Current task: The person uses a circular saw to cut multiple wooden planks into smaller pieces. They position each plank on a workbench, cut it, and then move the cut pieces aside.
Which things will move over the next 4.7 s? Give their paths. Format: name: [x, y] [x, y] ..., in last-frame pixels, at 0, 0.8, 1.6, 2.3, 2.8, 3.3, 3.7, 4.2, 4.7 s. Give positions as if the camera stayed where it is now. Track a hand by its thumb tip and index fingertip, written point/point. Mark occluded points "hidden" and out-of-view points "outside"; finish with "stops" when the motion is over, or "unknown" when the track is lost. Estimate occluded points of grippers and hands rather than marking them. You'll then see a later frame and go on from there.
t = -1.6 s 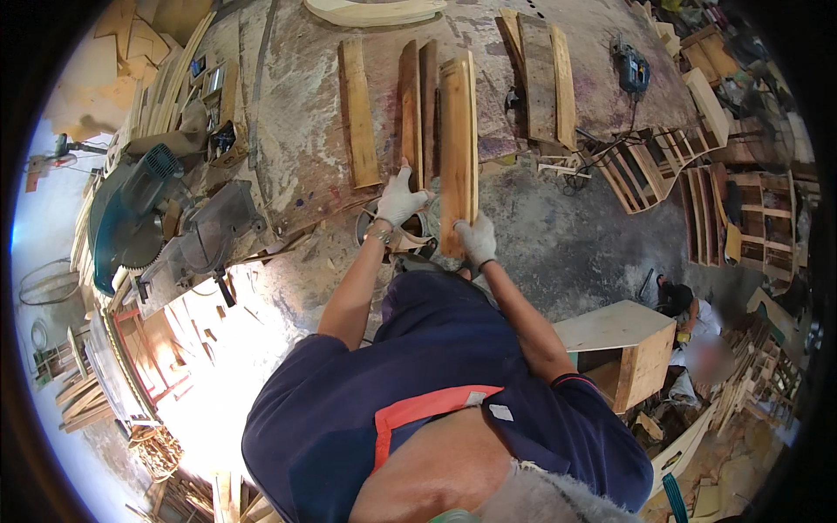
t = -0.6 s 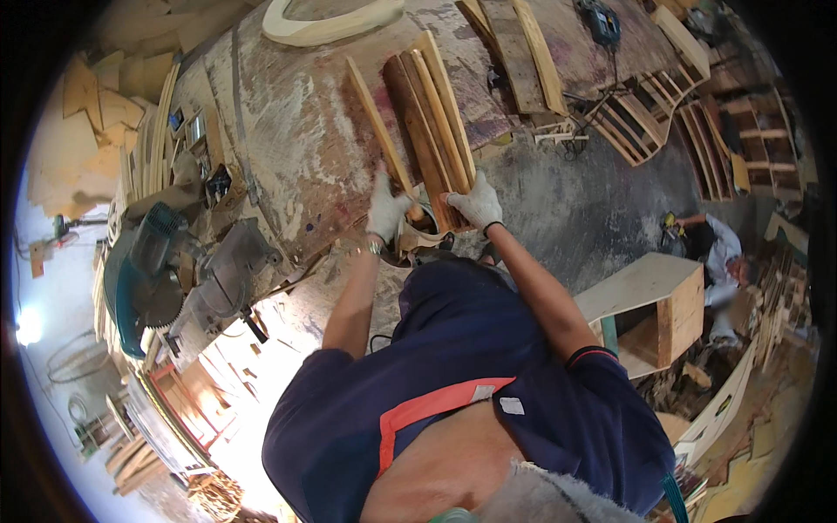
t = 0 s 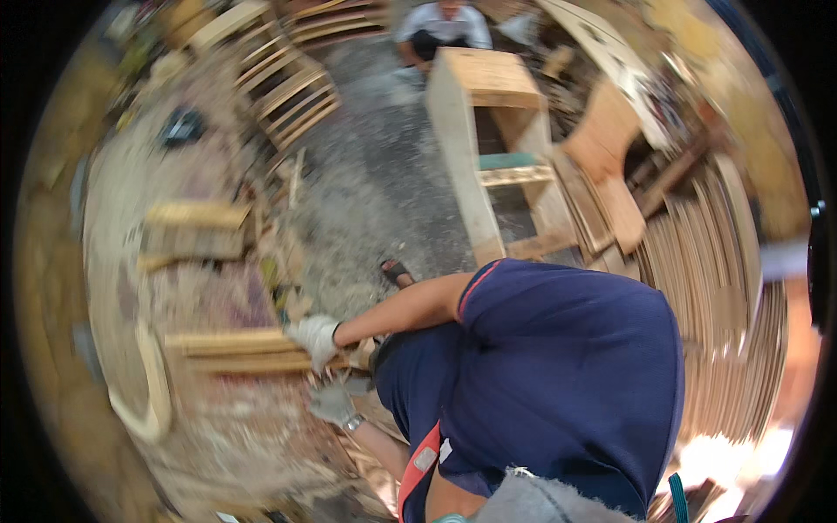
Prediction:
bundle of narrow wooden planks: [242, 350] [327, 299] [445, 179] [492, 123] [552, 104] [649, 124] [658, 133] stops
left hand: [299, 397]/[303, 372] [309, 312]/[323, 296] [396, 205]/[408, 202] [469, 131]/[473, 144] [535, 112]/[530, 123] [643, 113]/[630, 111] [523, 155]/[510, 155] [393, 249]/[391, 257] [452, 306]/[455, 315]
right hand: [320, 370]/[294, 336] [374, 323]/[367, 286] [465, 216]/[467, 206] [497, 145]/[501, 159] [551, 136]/[546, 145] [649, 145]/[635, 138] [562, 172]/[556, 177] [530, 167]/[534, 170] [362, 142]/[364, 149]

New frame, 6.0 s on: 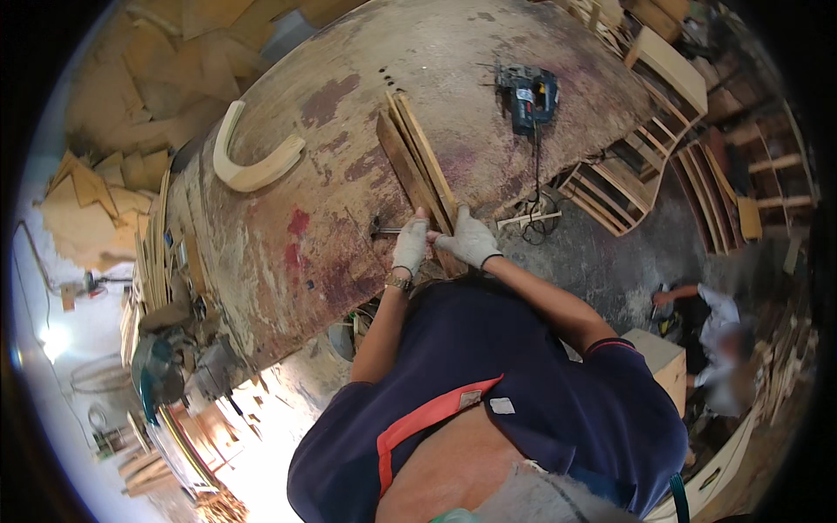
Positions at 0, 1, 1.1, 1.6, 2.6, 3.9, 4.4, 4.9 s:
bundle of grey and pale boards: [421, 173] [513, 283] [536, 326] outside hidden hidden hidden hidden
boxy plywood furniture frame: [654, 366] [654, 366] [654, 366] [654, 366] [654, 366] [654, 366] outside outside
left hand: [419, 212]/[431, 224] [518, 253]/[518, 255] [557, 299]/[550, 295] [535, 320]/[533, 308] [527, 313]/[525, 304] [458, 390]/[463, 377] [439, 473]/[444, 465] [390, 440]/[392, 425]
right hand: [434, 236]/[462, 215] [486, 337]/[498, 311] [509, 363]/[516, 351] [571, 515]/[576, 511] [453, 424]/[451, 423] [318, 400]/[319, 396] [316, 420]/[316, 414] [323, 453]/[324, 448]

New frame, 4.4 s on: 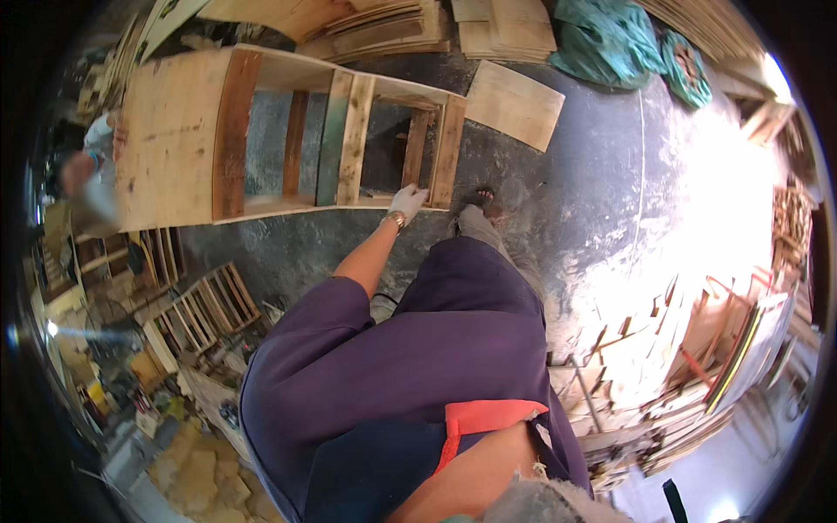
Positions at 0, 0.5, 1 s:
boxy plywood furniture frame: [288, 141] [296, 159] [296, 159]
left hand: [422, 191]/[415, 194] [420, 301]/[415, 305] [428, 333]/[424, 335]
right hand: [523, 331]/[519, 332] [570, 280]/[569, 277] [528, 221]/[528, 215]

